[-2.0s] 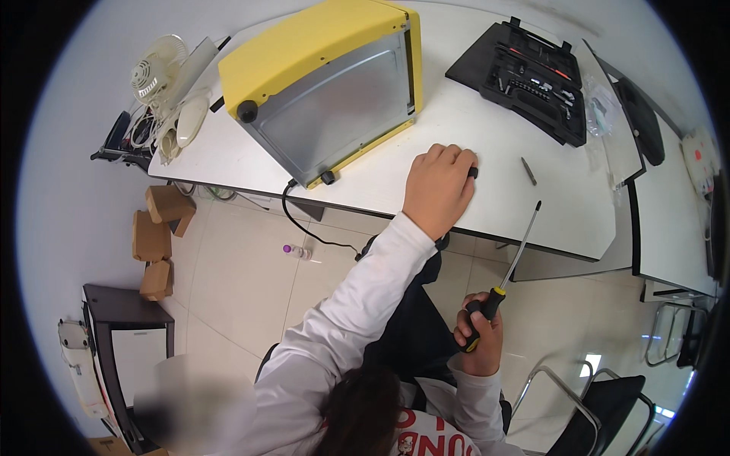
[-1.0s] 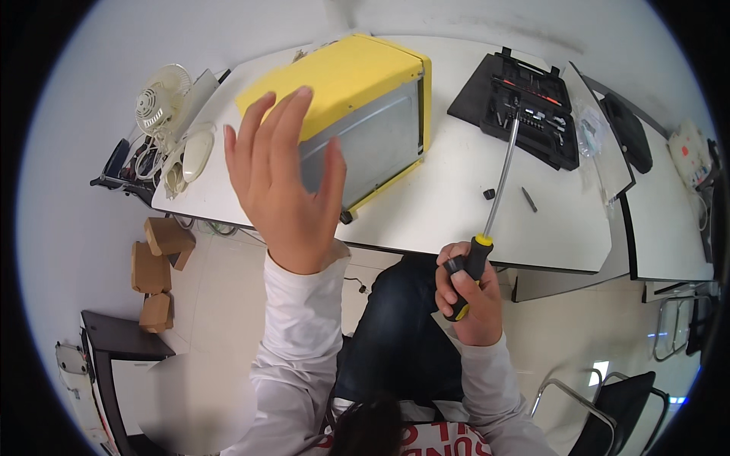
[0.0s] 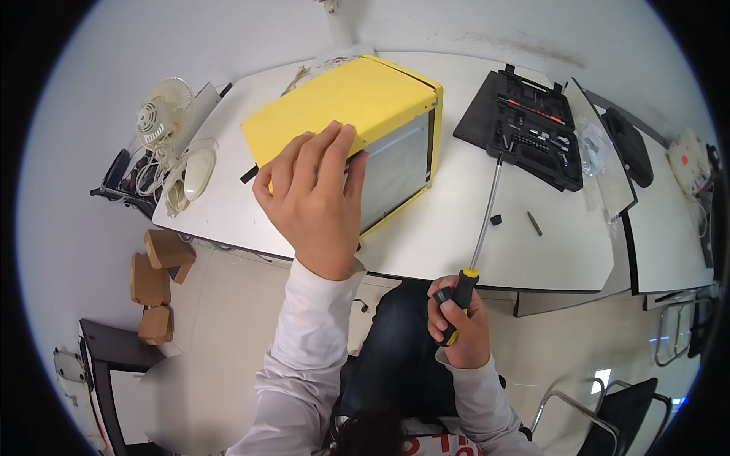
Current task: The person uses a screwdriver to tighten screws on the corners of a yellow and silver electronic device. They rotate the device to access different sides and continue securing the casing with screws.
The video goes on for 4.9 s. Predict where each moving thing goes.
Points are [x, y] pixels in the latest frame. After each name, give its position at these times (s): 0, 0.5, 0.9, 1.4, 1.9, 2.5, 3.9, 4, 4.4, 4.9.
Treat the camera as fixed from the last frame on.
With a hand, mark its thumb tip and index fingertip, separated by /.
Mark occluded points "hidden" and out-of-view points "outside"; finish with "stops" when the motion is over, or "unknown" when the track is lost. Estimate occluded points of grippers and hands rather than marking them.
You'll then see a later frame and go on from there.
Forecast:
yellow and silver toaster oven: [360, 131] [360, 131] [360, 131] [345, 150] [337, 160] [362, 166] stops
black and yellow screwdriver: [470, 271] [496, 292] [508, 280] [461, 140] [442, 110] [464, 151] [446, 279] [451, 279] [449, 287] [430, 366]
small black rubber foot: [443, 295] [467, 316] [478, 299] [426, 168] [413, 139] [425, 176] [411, 298] [411, 300] [381, 278] [365, 272]
left hand: [355, 156]/[347, 131] [348, 156]/[342, 129] [252, 99]/[242, 83] [257, 108]/[279, 102] [257, 108]/[284, 108] [247, 194]/[272, 170] [409, 312]/[402, 289] [405, 309]/[401, 292] [377, 290]/[377, 270] [354, 281]/[363, 268]
right hand: [442, 302]/[440, 289] [467, 324]/[467, 307] [480, 303]/[474, 291] [423, 172]/[425, 168] [410, 142]/[415, 138] [423, 180]/[429, 170] [412, 302]/[421, 281] [413, 302]/[424, 284] [419, 320]/[435, 291] [439, 396]/[445, 374]

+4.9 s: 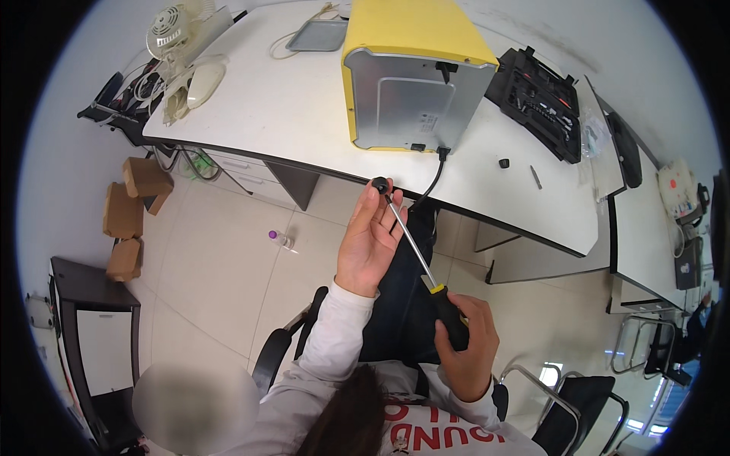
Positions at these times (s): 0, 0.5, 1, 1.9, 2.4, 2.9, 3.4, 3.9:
black and yellow screwdriver: [437, 288] [428, 286] [430, 286] [428, 257] [425, 246] [424, 241] [424, 240] hidden
small black rubber foot: [380, 185] [374, 187] [380, 195] [403, 169] [402, 156] stops
left hand: [368, 192]/[377, 182] [365, 197]/[372, 183] [373, 203]/[376, 190] [405, 174]/[396, 163] [406, 160]/[393, 154] [401, 156]/[392, 149] stops
right hand: [441, 324]/[453, 296] [431, 322]/[443, 293] [433, 320]/[444, 292] [425, 293]/[440, 267] [424, 280]/[439, 254] [424, 275]/[438, 249] [424, 273]/[438, 248] unknown

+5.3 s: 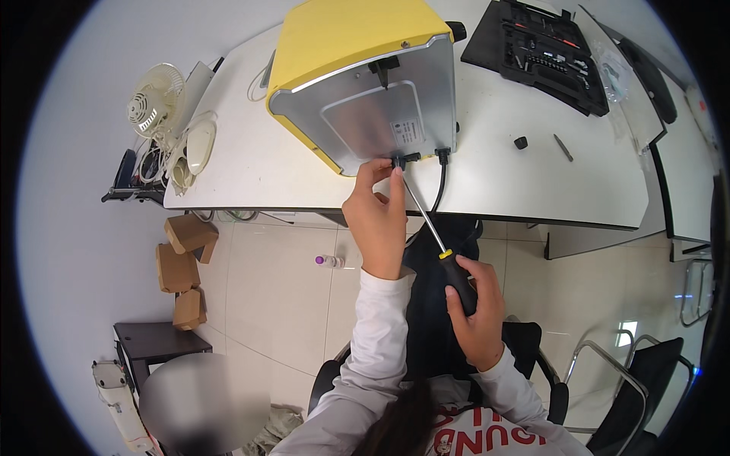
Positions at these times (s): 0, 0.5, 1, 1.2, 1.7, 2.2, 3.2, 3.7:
yellow and silver toaster oven: [365, 82] [365, 82] [365, 82] [365, 82] [365, 82] [365, 82] [365, 82] [353, 68]
black and yellow screwdriver: [446, 253] [446, 250] [449, 250] [447, 257] [465, 261] [516, 213] [512, 136] [512, 136]
small black rubber foot: [398, 162] [400, 162] [397, 162] [395, 162] [370, 181] [294, 165] [265, 142] [265, 142]
left hand: [398, 170]/[387, 164] [399, 172]/[393, 157] [398, 172]/[393, 153] [399, 170]/[388, 156] [375, 191]/[360, 178] [296, 170]/[287, 170] [284, 81]/[316, 79] [343, 51]/[323, 57]
right hand: [452, 289]/[461, 261] [452, 288]/[462, 261] [458, 289]/[465, 261] [455, 296]/[463, 268] [469, 301]/[480, 274] [518, 256]/[525, 217] [512, 25]/[492, 35] [476, 24]/[467, 33]

